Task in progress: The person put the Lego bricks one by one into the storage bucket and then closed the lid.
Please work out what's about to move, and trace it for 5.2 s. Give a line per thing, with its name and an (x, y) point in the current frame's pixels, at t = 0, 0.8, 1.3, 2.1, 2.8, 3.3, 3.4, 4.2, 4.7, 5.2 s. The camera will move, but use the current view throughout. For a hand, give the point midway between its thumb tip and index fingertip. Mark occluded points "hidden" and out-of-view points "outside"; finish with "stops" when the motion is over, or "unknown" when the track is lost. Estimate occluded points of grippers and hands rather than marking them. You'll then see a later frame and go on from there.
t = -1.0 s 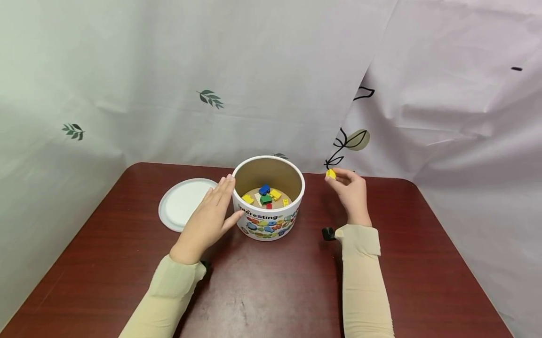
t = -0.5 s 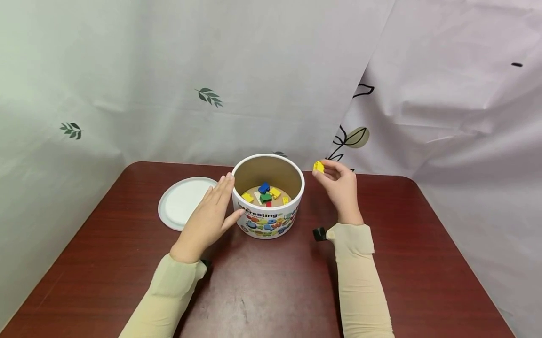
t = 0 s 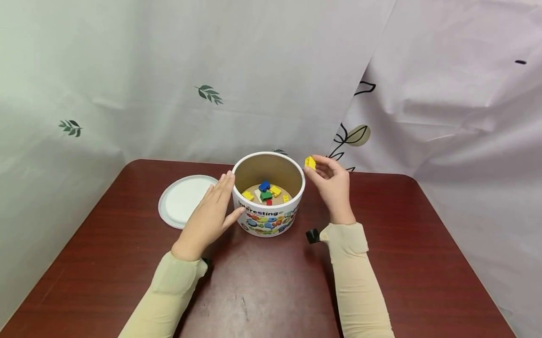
yellow Lego brick: (310, 163) (285, 164) (265, 173) hidden hidden hidden hidden hidden hidden hidden
left hand: (234, 193) (234, 193) (234, 193) (233, 193) (184, 175) (154, 178) (153, 182) (150, 207) (150, 207) (151, 198)
right hand: (306, 163) (279, 164) (262, 167) (276, 169) (234, 224) (206, 232) (204, 230) (203, 224) (205, 234) (205, 236)

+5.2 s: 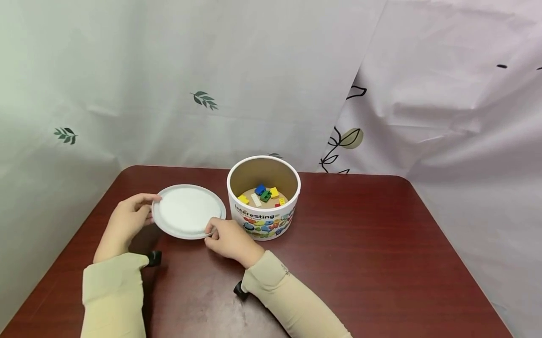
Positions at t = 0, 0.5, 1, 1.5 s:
left hand: (148, 203) (153, 200) (151, 189) unknown
right hand: (202, 240) (197, 239) (205, 218) unknown

